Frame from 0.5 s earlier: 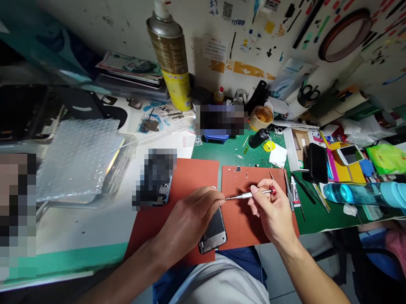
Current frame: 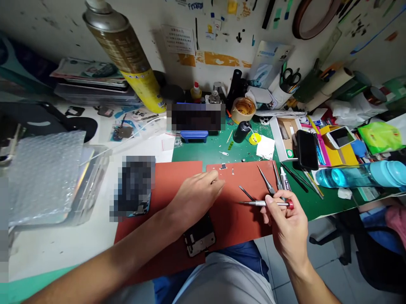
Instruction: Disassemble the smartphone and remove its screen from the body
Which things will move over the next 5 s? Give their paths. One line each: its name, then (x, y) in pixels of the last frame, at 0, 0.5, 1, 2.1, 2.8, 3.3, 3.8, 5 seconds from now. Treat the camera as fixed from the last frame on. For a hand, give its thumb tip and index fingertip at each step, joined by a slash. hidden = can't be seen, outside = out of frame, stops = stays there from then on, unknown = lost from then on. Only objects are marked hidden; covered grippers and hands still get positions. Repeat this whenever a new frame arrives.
silver precision screwdriver with red cap: (268, 203) (261, 207) (256, 209) (209, 195) (197, 195) (195, 196) (196, 196) (199, 194)
right hand: (267, 197)/(273, 197) (260, 205)/(267, 201) (255, 206)/(264, 201) (211, 196)/(208, 196) (199, 195)/(195, 206) (197, 199)/(195, 204) (197, 199)/(194, 203) (199, 199)/(194, 198)

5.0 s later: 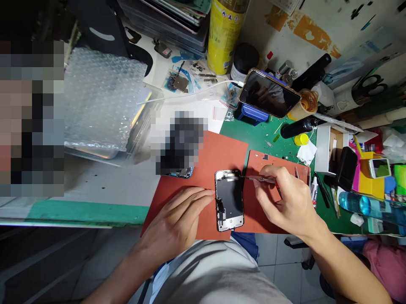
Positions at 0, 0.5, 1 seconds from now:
silver precision screwdriver with red cap: (261, 178) (275, 182) (278, 185)
left hand: (189, 208)/(214, 197) (217, 194)/(226, 189) (235, 172)/(237, 178)
right hand: (258, 182)/(258, 180) (278, 178)/(285, 177) (284, 182)/(286, 182)

